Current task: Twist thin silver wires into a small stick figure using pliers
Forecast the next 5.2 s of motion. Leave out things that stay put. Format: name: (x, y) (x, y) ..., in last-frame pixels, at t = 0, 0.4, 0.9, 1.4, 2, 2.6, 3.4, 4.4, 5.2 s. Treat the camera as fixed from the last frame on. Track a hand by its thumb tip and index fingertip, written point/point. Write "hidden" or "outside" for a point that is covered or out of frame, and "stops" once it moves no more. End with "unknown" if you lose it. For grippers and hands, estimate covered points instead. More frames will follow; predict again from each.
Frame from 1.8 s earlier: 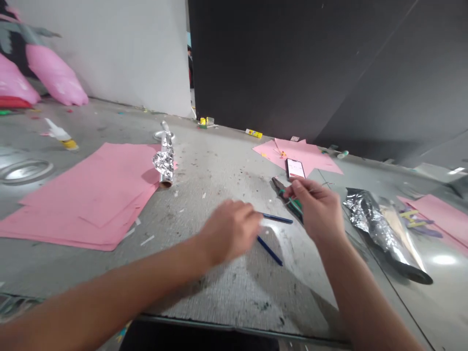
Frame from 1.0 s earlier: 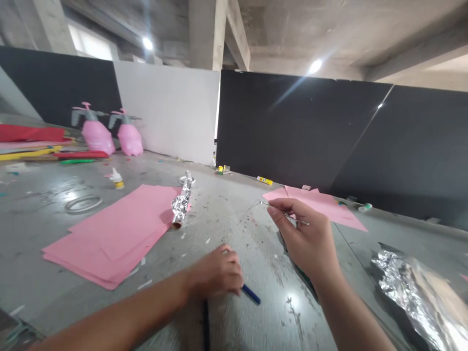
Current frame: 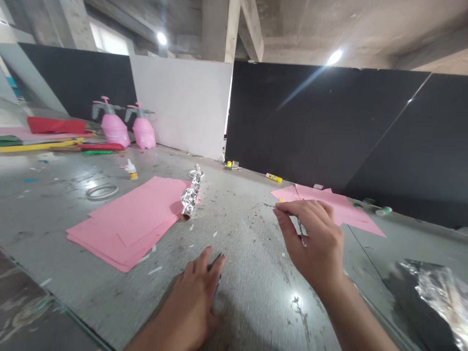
blue-handled pliers: (215, 273) (205, 263) (229, 267) (236, 260) (236, 259) (233, 255) (235, 252) (229, 258) (230, 256)
twisted silver wire figure: (273, 207) (270, 208) (262, 219) (257, 225) (255, 226) (249, 226) (248, 231) (245, 236) (244, 238)
left hand: (201, 317)/(221, 262) (194, 275)/(207, 274) (234, 266)/(251, 261) (240, 262)/(246, 251) (238, 260)/(245, 253) (234, 259)/(240, 246) (243, 256)/(255, 239) (230, 267)/(241, 240) (229, 266)/(239, 242)
right hand: (282, 210)/(278, 212) (280, 213)/(275, 215) (272, 229)/(265, 228) (265, 235)/(258, 231) (262, 237)/(258, 232) (256, 236)/(252, 230) (249, 233)/(246, 239) (246, 236)/(244, 246) (245, 239)/(245, 253)

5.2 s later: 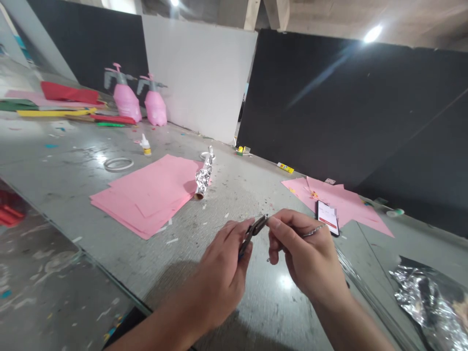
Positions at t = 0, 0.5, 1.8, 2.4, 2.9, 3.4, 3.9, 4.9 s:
blue-handled pliers: (250, 235) (246, 237) (225, 209) (250, 233) (252, 230) (250, 231) (253, 229) (247, 236)
twisted silver wire figure: (268, 219) (274, 207) (266, 211) (274, 209) (272, 210) (273, 209) (272, 210) (282, 203)
left hand: (249, 244)/(258, 224) (250, 244)/(259, 222) (247, 215)/(241, 204) (249, 242)/(255, 219) (248, 241)/(256, 217) (251, 240)/(257, 219) (251, 240)/(258, 223) (254, 245)/(257, 222)
right hand: (270, 220)/(267, 234) (278, 212)/(275, 219) (267, 210)/(266, 227) (276, 210)/(274, 221) (274, 213)/(275, 225) (274, 210)/(273, 221) (271, 211)/(272, 225) (285, 204)/(283, 218)

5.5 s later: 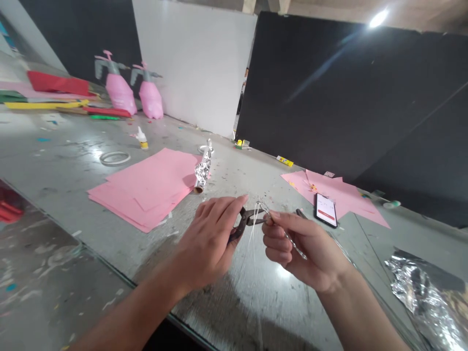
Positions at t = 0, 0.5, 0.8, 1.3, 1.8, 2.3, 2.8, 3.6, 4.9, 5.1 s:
blue-handled pliers: (244, 220) (245, 226) (244, 227) (243, 223) (247, 236) (187, 224) (186, 239) (257, 228) (255, 238) (252, 240)
twisted silver wire figure: (266, 212) (264, 223) (264, 225) (265, 214) (263, 214) (290, 198) (290, 194) (277, 207) (270, 210) (268, 213)
left hand: (236, 229)/(248, 198) (230, 232)/(250, 203) (227, 232)/(248, 205) (232, 236)/(244, 209) (254, 243)/(265, 230) (203, 230)/(207, 216) (215, 247)/(222, 202) (260, 241)/(267, 216) (264, 240)/(270, 230) (262, 245)/(266, 244)
right hand: (271, 214)/(276, 226) (268, 223)/(283, 241) (266, 225)/(281, 243) (265, 213)/(264, 229) (270, 220)/(265, 221) (302, 203)/(299, 206) (297, 199)/(294, 202) (280, 205)/(279, 231) (281, 214)/(275, 218) (280, 221)/(270, 218)

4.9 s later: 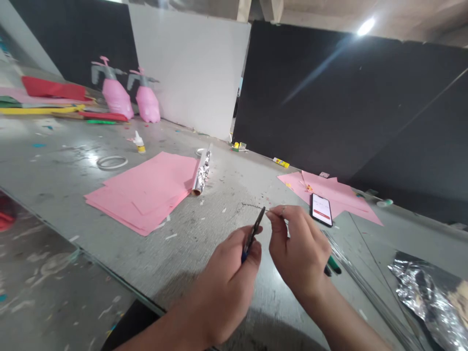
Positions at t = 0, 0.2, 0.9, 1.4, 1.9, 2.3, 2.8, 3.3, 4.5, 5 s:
blue-handled pliers: (252, 237) (249, 239) (219, 254) (245, 238) (246, 245) (246, 252) (243, 250) (236, 238) stops
twisted silver wire figure: (265, 210) (264, 213) (271, 209) (269, 214) (271, 240) (275, 254) (272, 252) (262, 234) (255, 240) (255, 241)
left hand: (260, 239)/(266, 230) (258, 243)/(262, 243) (224, 254)/(242, 255) (251, 248)/(260, 224) (232, 246)/(253, 211) (229, 248)/(254, 218) (224, 244)/(247, 218) (231, 241)/(241, 209) (234, 246)/(244, 225) (229, 239)/(243, 218)
right hand: (276, 213)/(271, 217) (275, 221)/(266, 218) (280, 212)/(275, 214) (276, 210)/(275, 228) (270, 223)/(273, 243) (271, 235)/(270, 250) (268, 231)/(268, 248) (273, 224)/(268, 228) (261, 233)/(258, 240) (258, 230)/(256, 243)

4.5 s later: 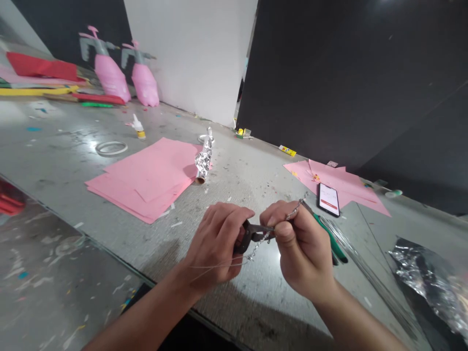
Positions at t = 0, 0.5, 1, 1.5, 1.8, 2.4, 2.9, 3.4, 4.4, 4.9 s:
left hand: (243, 236)/(255, 215) (238, 229)/(254, 208) (238, 227)/(253, 209) (242, 227)/(254, 209) (249, 234)/(260, 207) (247, 234)/(261, 212) (245, 233)/(258, 212) (247, 229)/(261, 210) (245, 227)/(261, 211) (243, 226)/(255, 213)
right hand: (276, 224)/(272, 232) (273, 221)/(268, 234) (271, 219)/(268, 235) (272, 217)/(268, 231) (284, 224)/(276, 227) (288, 237)/(280, 235) (287, 235)/(278, 234) (286, 232)/(275, 237) (284, 226)/(274, 237) (278, 226)/(270, 239)

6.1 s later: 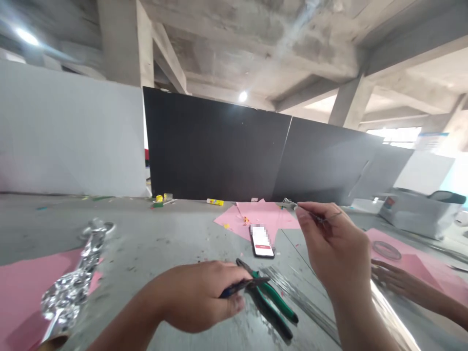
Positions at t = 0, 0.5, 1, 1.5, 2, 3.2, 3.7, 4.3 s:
blue-handled pliers: (240, 286) (249, 249) (248, 244) (246, 242) (246, 243) (244, 245) (245, 242) (246, 238)
twisted silver wire figure: (296, 205) (270, 217) (268, 226) (266, 230) (265, 229) (263, 229) (263, 228) (269, 223)
left hand: (240, 301)/(254, 299) (259, 250)/(266, 248) (258, 250)/(265, 230) (254, 255)/(259, 225) (254, 256)/(259, 226) (253, 258)/(259, 228) (253, 254)/(258, 224) (246, 253)/(244, 218)
right hand: (301, 210)/(297, 207) (277, 223)/(272, 228) (273, 230)/(272, 246) (270, 232)/(275, 257) (270, 233)/(272, 256) (268, 234)/(271, 255) (270, 238)/(268, 246) (275, 234)/(269, 232)

